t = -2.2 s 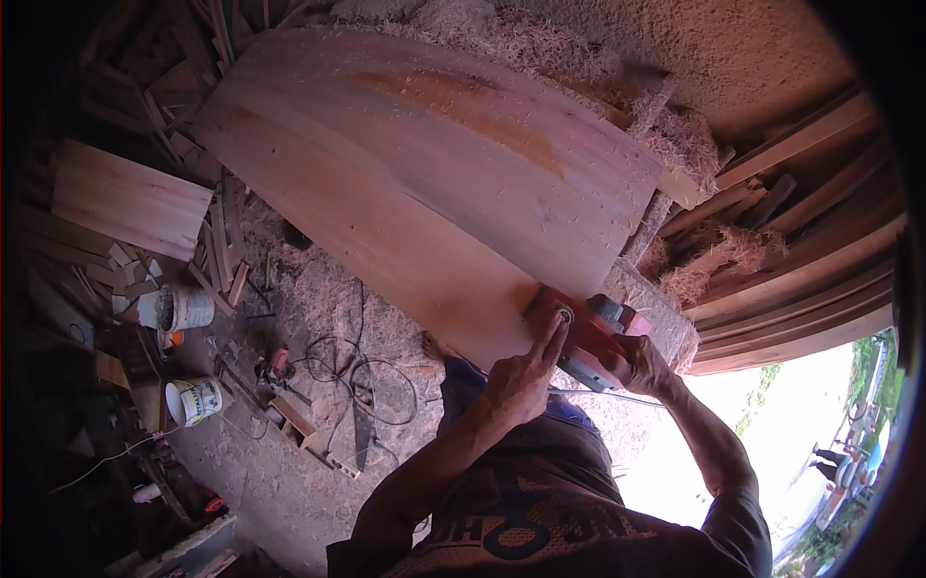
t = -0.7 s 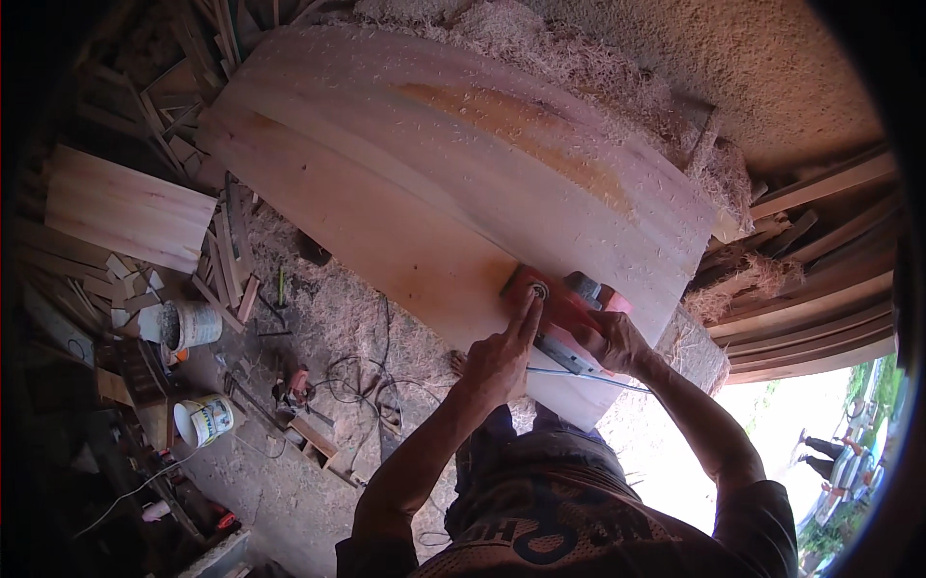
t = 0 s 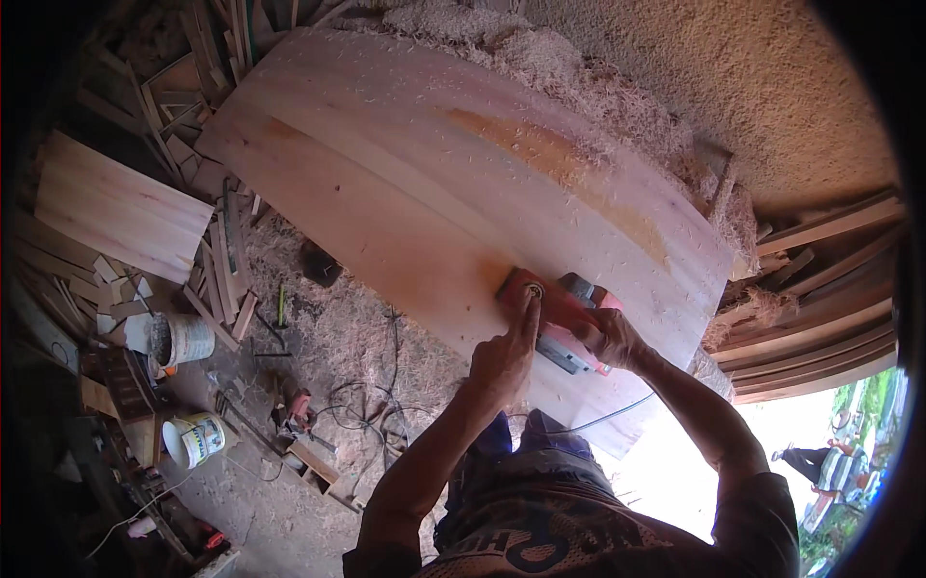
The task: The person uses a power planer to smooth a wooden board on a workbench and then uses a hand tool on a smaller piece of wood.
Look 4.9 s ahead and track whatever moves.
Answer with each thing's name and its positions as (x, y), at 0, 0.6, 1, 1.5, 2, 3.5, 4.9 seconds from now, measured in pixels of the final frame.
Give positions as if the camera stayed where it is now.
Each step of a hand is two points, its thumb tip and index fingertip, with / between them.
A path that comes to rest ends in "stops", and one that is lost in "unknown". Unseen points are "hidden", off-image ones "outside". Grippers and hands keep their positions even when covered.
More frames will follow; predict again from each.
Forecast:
red electric planer: (561, 319) (520, 290) (493, 270) (444, 236) (406, 213) (310, 155) (249, 123)
blue power cord: (596, 420) (555, 395) (524, 375) (479, 338) (450, 301) (330, 213) (258, 167)
left hand: (517, 356)/(529, 299) (485, 323)/(487, 261) (461, 301)/(459, 243) (415, 263)/(409, 210) (384, 246)/(375, 196) (297, 174)/(294, 148) (239, 138)/(226, 129)
right hand: (574, 330)/(572, 327) (531, 292)/(530, 291) (503, 267)/(504, 273) (449, 234)/(454, 238) (409, 214)/(420, 219) (297, 146)/(318, 151) (242, 109)/(261, 124)

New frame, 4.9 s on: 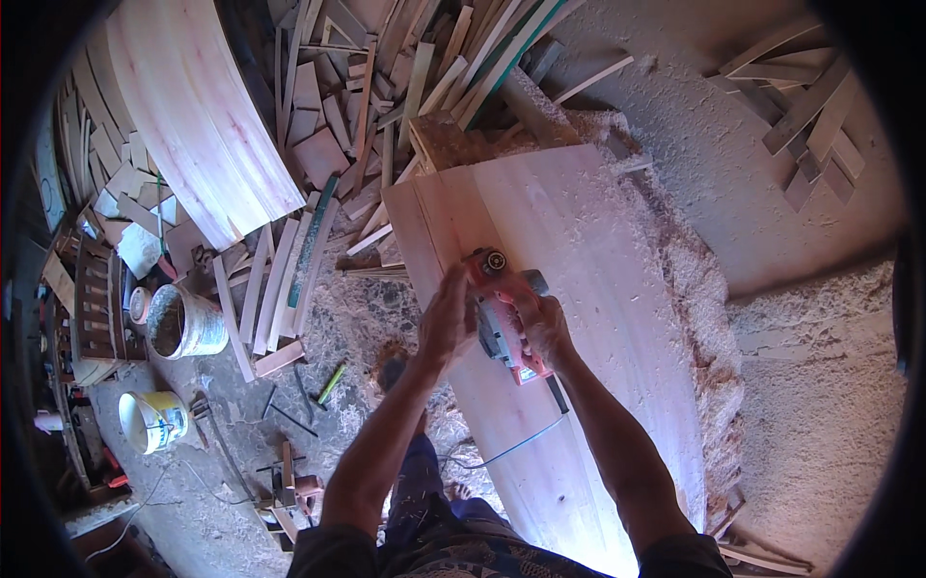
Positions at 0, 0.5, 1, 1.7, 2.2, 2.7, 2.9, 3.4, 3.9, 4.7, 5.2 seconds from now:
red electric planer: (508, 314) (484, 260) (468, 215) (468, 183) (585, 510) outside outside outside outside outside outside
blue power cord: (514, 448) (485, 405) (477, 357) (446, 358) (435, 503) outside outside outside outside outside outside
left hand: (474, 310)/(461, 267) (455, 343)/(439, 328) (442, 338)/(437, 338) (435, 407)/(434, 398) (436, 481)/(437, 466) (557, 546)/(579, 529) (566, 571)/(587, 555) outside outside outside outside
right hand: (519, 289)/(517, 322) (496, 228)/(486, 248) (471, 182)/(463, 203) (451, 160)/(457, 157) (582, 522)/(563, 507) outside outside outside outside outside outside

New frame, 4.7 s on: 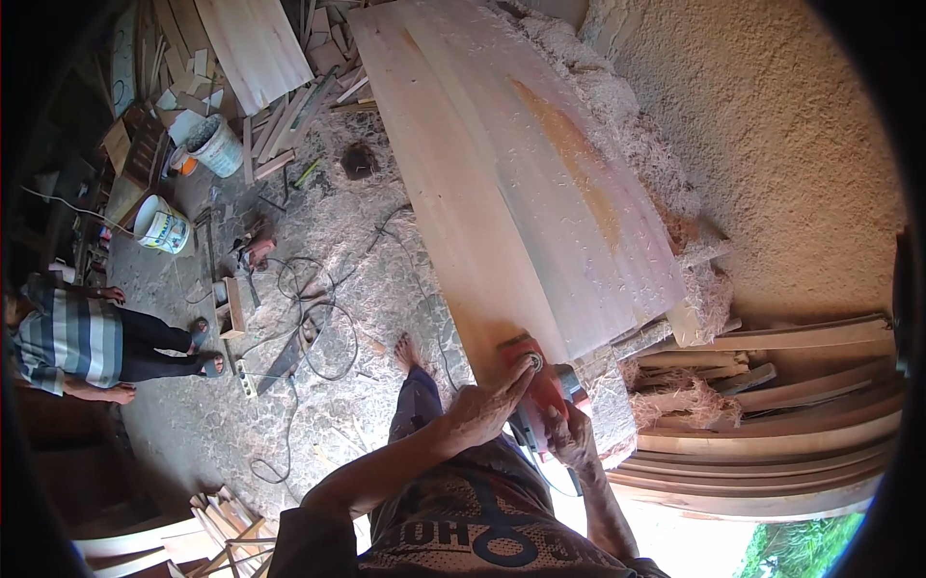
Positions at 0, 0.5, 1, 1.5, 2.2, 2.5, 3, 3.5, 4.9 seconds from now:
red electric planer: (540, 394) (541, 399) (540, 397) (541, 394) (529, 356) (521, 333) (498, 290) (481, 246) (433, 141)
blue power cord: (553, 484) (560, 489) (559, 486) (559, 486) (543, 442) (534, 419) (499, 359) (481, 340) (427, 242)
left hand: (508, 407)/(529, 370) (503, 414)/(524, 374) (501, 417)/(524, 375) (500, 413)/(524, 372) (491, 373)/(508, 329) (486, 344)/(499, 310) (462, 349)/(471, 312) (453, 352)/(455, 328) (396, 258)/(399, 242)
right hand: (552, 410)/(548, 421) (551, 412)/(547, 424) (550, 412)/(550, 423) (548, 412)/(548, 418) (538, 361)/(536, 378) (527, 327)/(527, 353) (508, 273)/(511, 303) (488, 222)/(493, 256) (439, 117)/(447, 146)

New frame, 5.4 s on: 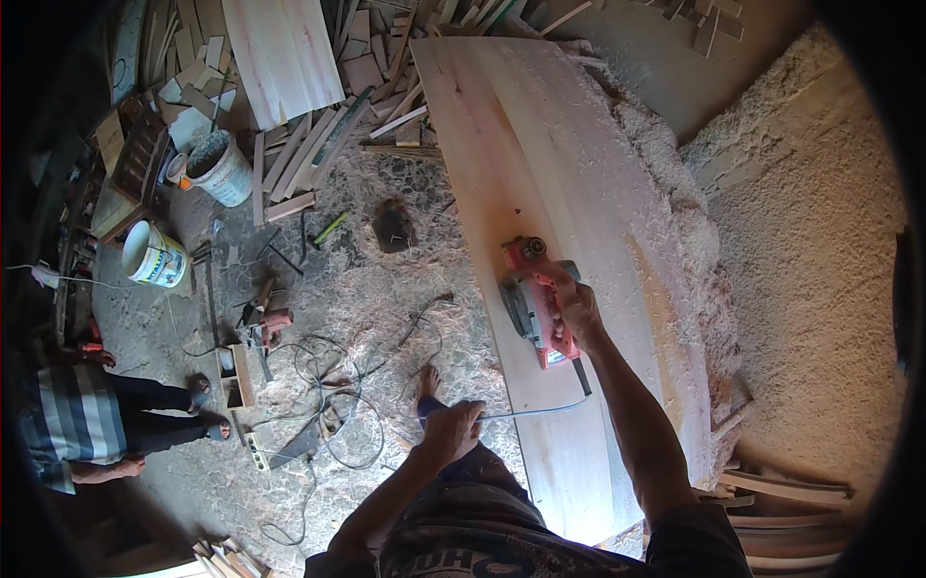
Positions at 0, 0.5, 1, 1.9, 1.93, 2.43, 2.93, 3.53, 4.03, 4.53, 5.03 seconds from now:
red electric planer: (540, 301) (525, 248) (511, 205) (479, 130) (476, 128) (465, 97) (457, 75) (445, 50) (438, 39) (450, 57) (557, 312)
blue power cord: (514, 413) (516, 359) (510, 326) (473, 208) (471, 205) (456, 153) (445, 137) (430, 106) (427, 94) (429, 107) (474, 302)
left hand: (477, 424)/(480, 411) (488, 366)/(485, 362) (485, 332)/(483, 329) (496, 313)/(475, 323) (495, 310)/(478, 320) (479, 216)/(478, 222) (479, 213)/(474, 219) (479, 213)/(473, 223) (478, 218)/(471, 228) (454, 219)/(451, 226) (505, 275)/(508, 244)
right hand: (556, 271)/(553, 303) (539, 221)/(537, 256) (521, 178)/(519, 212) (487, 107)/(486, 135) (486, 105)/(485, 133) (473, 75)/(474, 100) (464, 56)/(463, 75) (451, 31)/(452, 46) (442, 17)/(442, 30) (470, 39)/(457, 53) (595, 305)/(570, 301)

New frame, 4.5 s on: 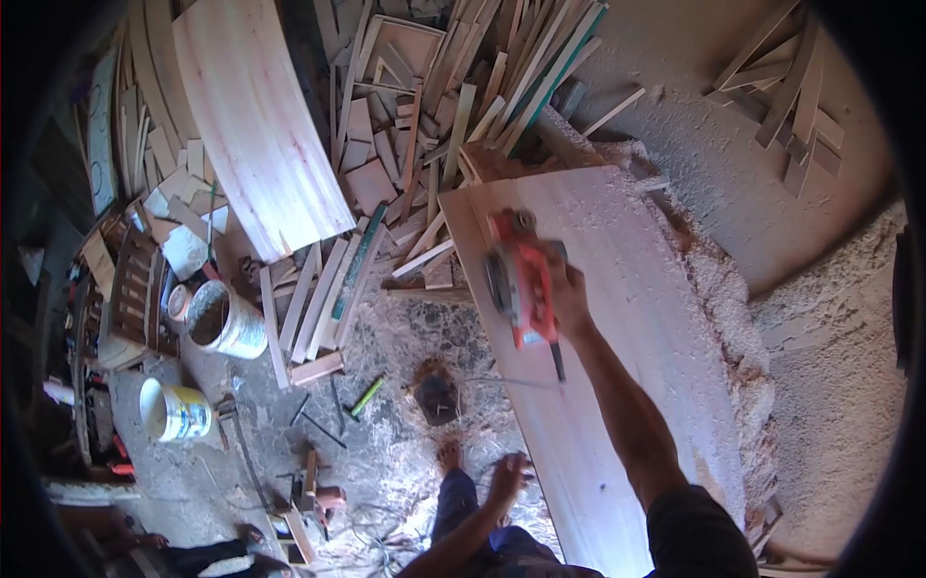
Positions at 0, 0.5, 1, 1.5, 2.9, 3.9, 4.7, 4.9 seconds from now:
red electric planer: (522, 277) outside outside outside outside outside outside outside
blue power cord: (503, 380) outside outside outside outside outside outside outside
left hand: (527, 460)/(522, 461) (581, 519)/(586, 493) outside outside outside unknown
right hand: (553, 249)/(529, 262) (660, 577)/(640, 566) outside outside outside outside outside outside

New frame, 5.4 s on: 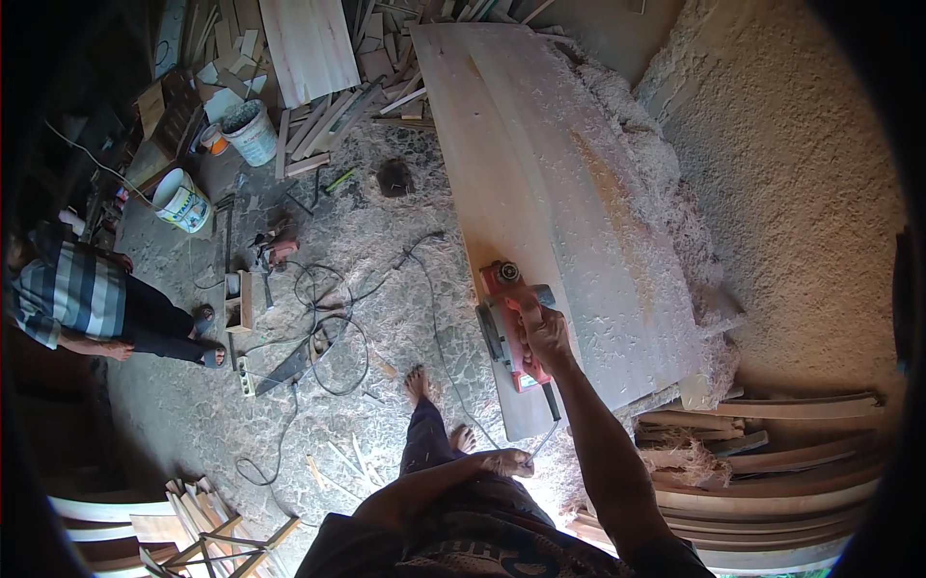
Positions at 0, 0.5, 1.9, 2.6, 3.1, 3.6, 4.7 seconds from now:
red electric planer: (515, 325) (504, 284) (470, 168) (457, 122) (449, 98) (442, 83) (432, 47)
blue power cord: (541, 444) (513, 424) (453, 280) (444, 217) (452, 195) (423, 133) (419, 80)
left hand: (532, 476)/(529, 472) (497, 455)/(495, 455) (427, 287)/(421, 287) (426, 224)/(422, 226) (439, 199)/(435, 203) (444, 210)/(438, 208) (448, 124)/(448, 135)
right hand: (523, 295)/(521, 328) (511, 249)/(510, 284) (476, 140)/(476, 165) (462, 100)/(462, 122) (454, 77)/(455, 99) (446, 65)/(444, 82) (436, 35)/(436, 47)

